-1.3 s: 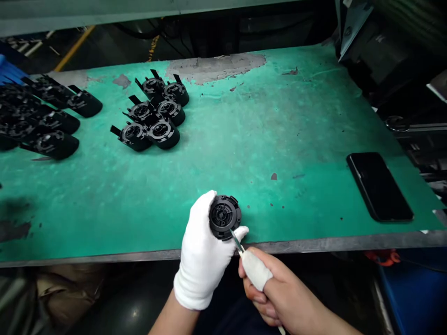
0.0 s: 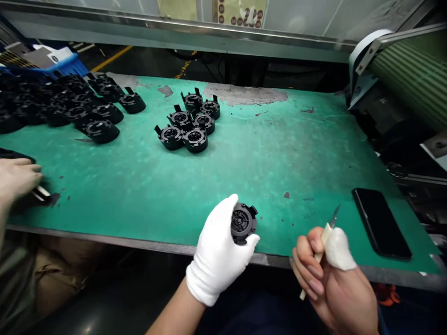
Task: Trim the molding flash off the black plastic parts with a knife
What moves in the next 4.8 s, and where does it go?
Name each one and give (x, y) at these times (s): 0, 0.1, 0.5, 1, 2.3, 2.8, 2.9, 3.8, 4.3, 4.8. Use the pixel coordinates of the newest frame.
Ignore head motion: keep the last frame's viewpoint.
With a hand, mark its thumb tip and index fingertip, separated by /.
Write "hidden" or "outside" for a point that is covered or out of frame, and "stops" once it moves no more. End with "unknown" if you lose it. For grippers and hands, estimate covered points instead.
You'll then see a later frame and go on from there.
black round plastic part: (242, 222) (240, 224) (240, 220) (242, 219) (246, 240) (251, 261) (250, 262) (250, 260) (250, 262) (257, 272)
small trimming knife: (326, 236) (319, 245) (274, 231) (269, 233) (284, 256) (282, 272) (280, 277) (264, 261) (269, 265) (294, 284)
left hand: (252, 232)/(235, 196) (245, 238)/(237, 196) (231, 227)/(217, 193) (256, 233)/(238, 196) (245, 233)/(233, 200) (246, 264)/(244, 236) (249, 265)/(250, 240) (254, 271)/(246, 246) (254, 273)/(247, 244) (243, 288)/(233, 234)
right hand: (332, 230)/(317, 254) (325, 233)/(311, 251) (286, 245)/(270, 230) (290, 242)/(269, 227) (263, 279)/(259, 224) (268, 280)/(254, 257) (273, 287)/(258, 259) (271, 261)/(270, 292) (273, 269)/(277, 291) (276, 280)/(265, 251)

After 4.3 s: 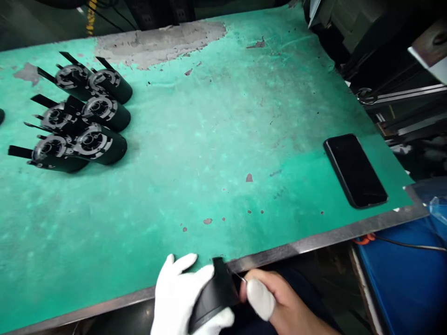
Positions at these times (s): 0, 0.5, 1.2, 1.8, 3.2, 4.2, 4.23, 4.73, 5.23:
black round plastic part: (215, 298) (224, 310) (205, 314) (204, 302) stops
small trimming knife: (243, 279) (269, 304) (246, 286) (228, 290) (226, 283) (227, 282) (226, 282) (232, 279) (222, 281)
left hand: (223, 307)/(208, 274) outside/(179, 281) (216, 301)/(200, 285) (216, 293)/(210, 297) (214, 291)/(209, 300) (218, 288)/(213, 303) (218, 289)/(213, 303) (217, 287)/(214, 307) (217, 290)/(217, 310)
right hand: (245, 289)/(256, 307) (248, 308)/(232, 273) (256, 292)/(234, 309) (235, 299)/(226, 318) (235, 290)/(226, 309) (235, 285)/(234, 309) (234, 285)/(235, 309) (240, 279)/(227, 294) (231, 285)/(242, 312)

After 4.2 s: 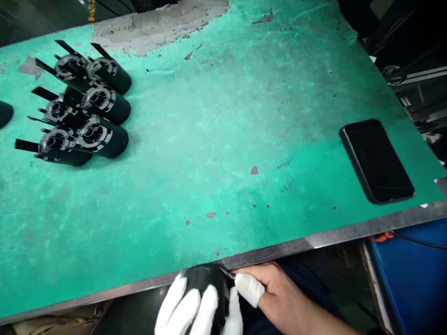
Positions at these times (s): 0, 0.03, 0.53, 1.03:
right hand: (237, 279)/(237, 301) (237, 279)/(238, 301) (243, 273)/(230, 287) (234, 279)/(246, 304)

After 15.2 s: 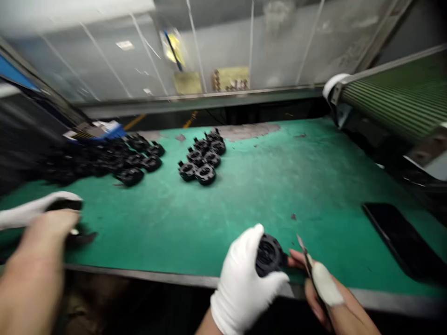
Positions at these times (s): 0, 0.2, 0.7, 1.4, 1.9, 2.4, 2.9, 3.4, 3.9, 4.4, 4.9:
black round plastic part: (268, 256) (275, 258) (273, 255) (263, 257) (249, 257) (249, 256) (247, 254) (250, 252) (249, 253) (255, 261) (257, 259)
small trimming knife: hidden (317, 271) (329, 239) (323, 249) (284, 263) (285, 262) (299, 239) (284, 252) (292, 230) (285, 264) (280, 262)
left hand: (281, 277)/(261, 230) (282, 274)/(263, 227) (287, 277)/(266, 229) (256, 265)/(262, 227) (266, 276)/(242, 226) (261, 272)/(243, 226) (241, 248)/(239, 217) (260, 271)/(244, 224) (257, 270)/(245, 224) (274, 296)/(249, 227) (280, 281)/(254, 232)

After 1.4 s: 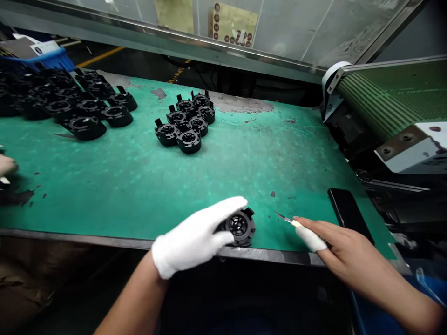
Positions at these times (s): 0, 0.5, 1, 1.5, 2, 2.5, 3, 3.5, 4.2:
black round plastic part: (240, 227) (226, 227) (225, 227) (226, 224) (227, 223) (226, 224) (232, 230) stops
small trimming knife: (291, 221) (257, 233) (258, 232) (273, 213) (257, 224) (268, 205) (257, 234) (253, 232) (252, 232)
left hand: (232, 235)/(242, 200) (239, 243)/(222, 198) (235, 240)/(223, 198) (220, 218)/(222, 189) (234, 240)/(224, 197) (232, 239)/(226, 197) (246, 260)/(230, 200) (252, 247)/(234, 204) (252, 245)/(234, 205)
right hand: (316, 236)/(295, 221) (284, 243)/(259, 226) (286, 243)/(260, 229) (291, 226)/(275, 214) (284, 224)/(266, 210) (284, 222)/(268, 208) (278, 244)/(258, 232) (278, 242)/(255, 228) (274, 244)/(255, 229)

